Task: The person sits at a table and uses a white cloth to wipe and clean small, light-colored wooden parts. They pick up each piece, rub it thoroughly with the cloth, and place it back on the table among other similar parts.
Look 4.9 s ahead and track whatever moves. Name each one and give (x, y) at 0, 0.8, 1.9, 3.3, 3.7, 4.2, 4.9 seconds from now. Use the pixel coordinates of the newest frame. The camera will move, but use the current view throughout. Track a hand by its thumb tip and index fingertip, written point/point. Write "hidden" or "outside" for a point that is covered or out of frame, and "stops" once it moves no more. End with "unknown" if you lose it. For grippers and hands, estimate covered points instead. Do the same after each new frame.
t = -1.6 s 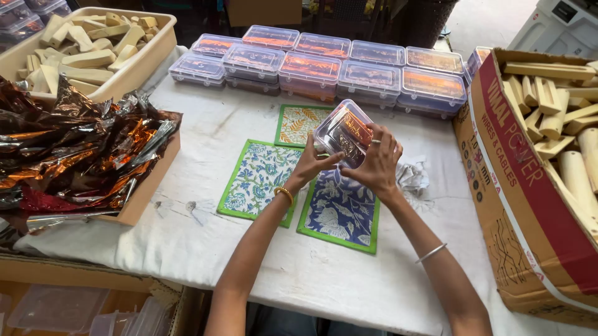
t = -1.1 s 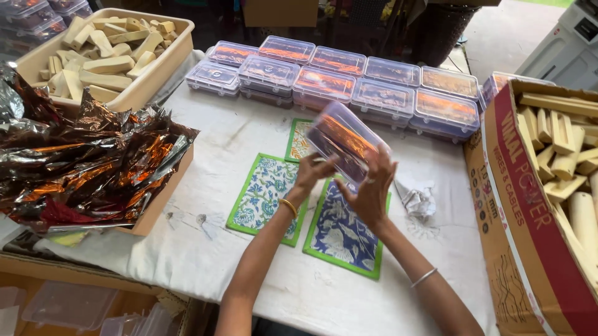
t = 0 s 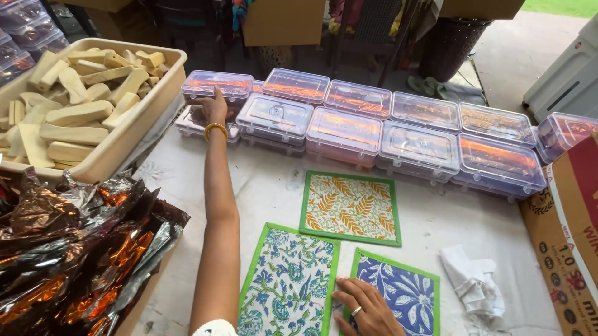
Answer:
clear plastic box with orange foil packet: (218, 89) (236, 80) (230, 84) stops
white cloth: (473, 281) (473, 281) (473, 281) (473, 281) (471, 265) (469, 248) (467, 260)
grooved light wooden piece: hidden hidden hidden (494, 212) (379, 228) (385, 251) (385, 243)
left hand: (218, 87)/(186, 102) (241, 92)/(237, 99) (417, 294)/(410, 277) (445, 299)/(437, 244) (389, 232)/(381, 215) (394, 251)/(383, 226) (393, 260)/(382, 230)
right hand: (335, 315)/(338, 294) (334, 318)/(335, 298) outside (512, 226)/(497, 220) (424, 248)/(438, 227) (456, 250)/(467, 234) (465, 265)/(477, 254)

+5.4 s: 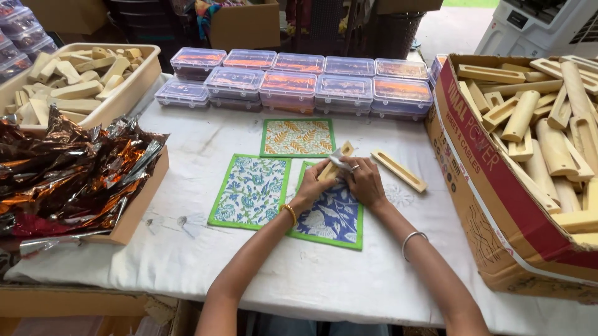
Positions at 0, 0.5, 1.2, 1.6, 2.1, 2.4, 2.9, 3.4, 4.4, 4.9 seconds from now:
white cloth: (342, 162) (322, 174) (318, 179) (336, 169) (343, 167) (315, 183) (320, 178) (336, 170) (319, 179) (317, 180)
grooved light wooden piece: (335, 162) (337, 167) (336, 172) (329, 172) (330, 173) (332, 172) (331, 172) (329, 174) (337, 175) (337, 175)
left hand: (336, 180)/(334, 160) (315, 161)/(329, 165) (314, 163)/(324, 168) (312, 161)/(323, 168) (309, 160)/(320, 170) (308, 162)/(321, 172) (309, 160)/(322, 171) (315, 163)/(325, 170) (335, 191)/(330, 170) (330, 189)/(323, 173)
right hand: (345, 171)/(343, 160) (332, 179)/(327, 174) (327, 186)/(322, 181) (346, 170)/(344, 167) (348, 172)/(346, 168) (322, 189)/(319, 185) (328, 180)/(328, 179) (344, 175)/(343, 168) (333, 180)/(328, 172) (334, 182)/(328, 174)

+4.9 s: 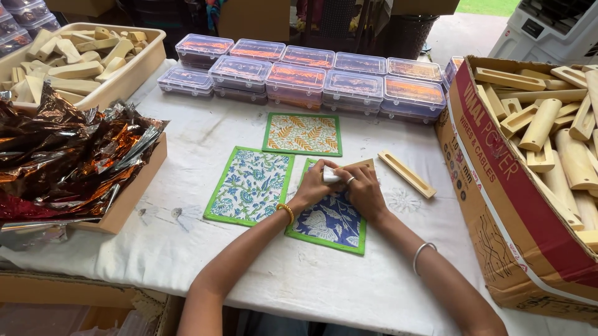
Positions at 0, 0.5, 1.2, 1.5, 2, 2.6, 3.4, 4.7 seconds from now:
white cloth: (331, 175) (343, 174) (331, 178) (361, 170) (343, 168) (342, 169) (327, 173) (318, 168)
left hand: (341, 185)/(334, 169) (341, 190)/(337, 172) (345, 190)/(340, 174) (342, 192)/(340, 172) (342, 191)/(339, 172) (340, 188)/(338, 173) (326, 161)/(326, 174) (329, 165)/(328, 160)
right hand: (346, 178)/(340, 170) (356, 172)/(351, 168) (347, 179)/(340, 175) (368, 172)/(367, 168) (346, 178)/(344, 167) (351, 177)/(350, 162) (329, 185)/(321, 168) (324, 183)/(321, 164)

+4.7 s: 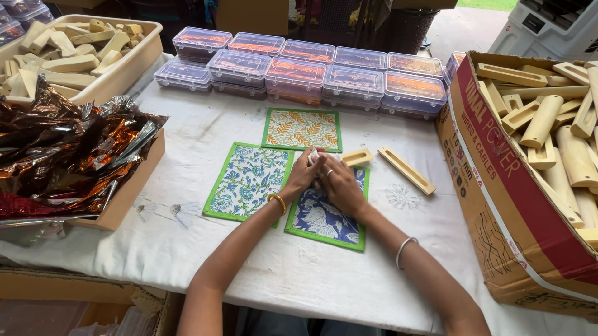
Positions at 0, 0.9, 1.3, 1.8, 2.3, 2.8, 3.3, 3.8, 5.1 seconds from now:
white cloth: (314, 159) (334, 164) (332, 163) (353, 158) (347, 160) (350, 156) (354, 153) (336, 156) (336, 162)
left hand: (324, 156)/(324, 152) (331, 171)/(321, 141) (332, 173)/(332, 150) (337, 175)/(334, 156) (335, 175)/(338, 155) (339, 171)/(347, 159) (329, 175)/(328, 158) (334, 167)/(332, 146) (335, 173)/(331, 162)
right hand: (320, 174)/(317, 155) (336, 164)/(331, 158) (338, 163)/(336, 161) (355, 155)/(354, 159) (356, 155)/(353, 163) (328, 176)/(328, 176) (357, 153)/(359, 154) (341, 159)/(339, 155) (342, 165)/(341, 155)

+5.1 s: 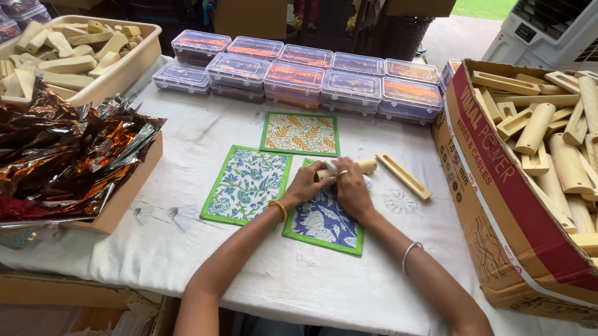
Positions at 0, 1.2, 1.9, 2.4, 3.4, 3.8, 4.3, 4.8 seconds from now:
white cloth: (334, 168) (370, 158) (367, 155) (367, 155) (331, 172) (324, 174) (345, 165) (351, 164)
left hand: (333, 179)/(328, 167) (344, 190)/(339, 181) (342, 182)/(337, 174) (341, 182)/(337, 172) (335, 184)/(332, 157) (331, 184)/(322, 157) (331, 178)/(322, 161) (333, 182)/(331, 163)
right hand: (339, 171)/(339, 161) (379, 154)/(368, 162) (381, 153)/(368, 166) (380, 152)/(369, 164) (333, 178)/(336, 170) (330, 180)/(328, 171) (351, 167)/(347, 162) (355, 164)/(354, 162)

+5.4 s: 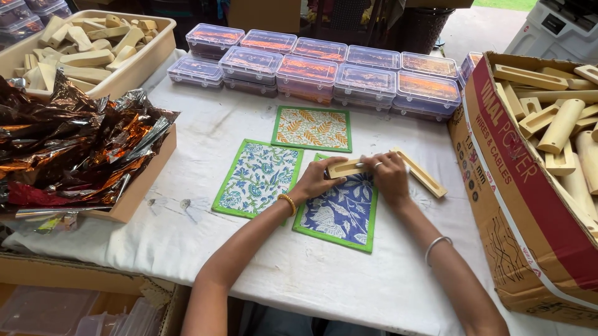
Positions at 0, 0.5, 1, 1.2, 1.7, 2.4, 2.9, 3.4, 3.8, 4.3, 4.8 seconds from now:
white cloth: (362, 163) (365, 161) (358, 164) (363, 161) (356, 163) (338, 165) (335, 166) (337, 162) (359, 157) (360, 159) (337, 168)
left hand: (346, 181)/(348, 159) (344, 182)/(347, 160) (344, 184)/(346, 159) (346, 187)/(346, 160) (348, 187)/(344, 162) (344, 186)/(340, 148) (335, 186)/(338, 146) (335, 185)/(336, 144) (342, 182)/(346, 149) (349, 180)/(351, 154) (339, 177)/(331, 147)
right hand: (366, 164)/(363, 160) (366, 164)/(367, 160) (360, 166)/(362, 163) (361, 165)/(366, 161) (358, 167)/(363, 164) (342, 174)/(341, 158) (334, 180)/(335, 163) (339, 176)/(341, 158) (358, 166)/(359, 152) (362, 164)/(359, 156) (344, 179)/(338, 165)

